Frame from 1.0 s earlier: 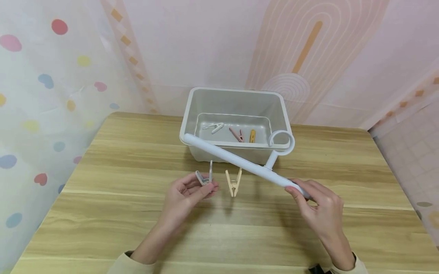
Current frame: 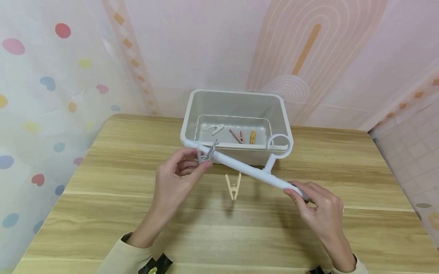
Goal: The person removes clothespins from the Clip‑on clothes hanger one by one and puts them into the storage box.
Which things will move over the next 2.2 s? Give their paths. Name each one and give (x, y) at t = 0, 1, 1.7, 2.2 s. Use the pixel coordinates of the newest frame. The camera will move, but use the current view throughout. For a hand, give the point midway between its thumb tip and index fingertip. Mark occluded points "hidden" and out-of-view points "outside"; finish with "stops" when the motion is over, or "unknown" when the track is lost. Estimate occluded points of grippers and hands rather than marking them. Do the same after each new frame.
gray clothespin: (205, 155) (210, 134) (217, 122) (222, 118)
left hand: (197, 161) (200, 139) (207, 126) (211, 123)

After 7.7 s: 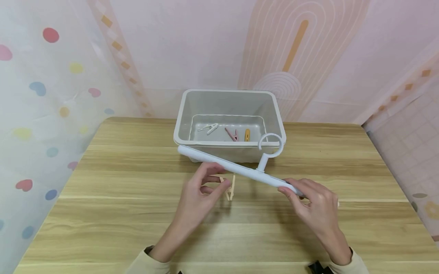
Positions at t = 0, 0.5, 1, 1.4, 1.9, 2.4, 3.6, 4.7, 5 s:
beige clothespin: (229, 188) (230, 189) (229, 187) (224, 184) (220, 181) (224, 183) (220, 181) (225, 176) (226, 178)
left hand: (218, 175) (220, 182) (221, 188) (217, 189) (211, 185) (215, 187) (215, 183) (209, 181) (214, 182)

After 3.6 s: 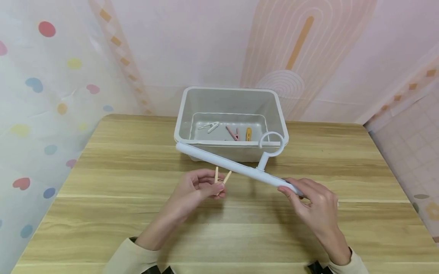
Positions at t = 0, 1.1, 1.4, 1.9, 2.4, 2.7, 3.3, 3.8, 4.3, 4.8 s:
beige clothespin: (221, 180) (226, 176) (226, 178) (225, 180) (228, 184) (230, 187) (228, 182) (222, 161) (223, 147) (222, 134)
left hand: (216, 183) (209, 181) (215, 181) (219, 183) (222, 185) (225, 190) (222, 185) (216, 167) (215, 153) (215, 141)

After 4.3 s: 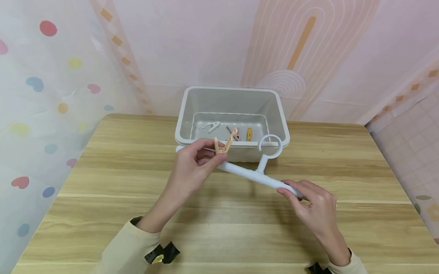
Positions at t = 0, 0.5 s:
beige clothespin: (223, 148) (222, 134)
left hand: (215, 153) (215, 141)

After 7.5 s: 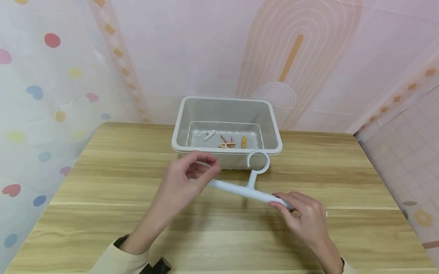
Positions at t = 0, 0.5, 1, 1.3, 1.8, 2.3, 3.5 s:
pale blue clip-on hanger: (250, 193) (249, 196) (244, 202) (242, 205) (241, 206) (240, 206) (237, 211)
left hand: (209, 166) (206, 188) (202, 192) (200, 191) (196, 190) (195, 190) (187, 191)
right hand: (261, 199) (261, 202) (257, 206) (256, 209) (256, 211) (254, 210) (250, 211)

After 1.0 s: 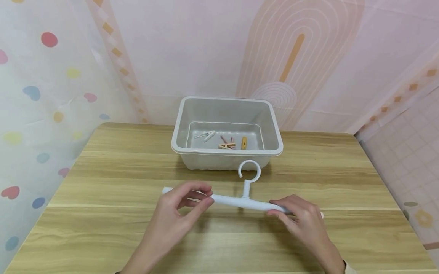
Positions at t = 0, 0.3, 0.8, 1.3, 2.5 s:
pale blue clip-on hanger: (245, 203) (243, 207) (242, 208) (240, 208) (238, 212)
left hand: (203, 194) (200, 194) (196, 192) (195, 192) (187, 193)
right hand: (258, 208) (257, 211) (257, 213) (255, 212) (250, 212)

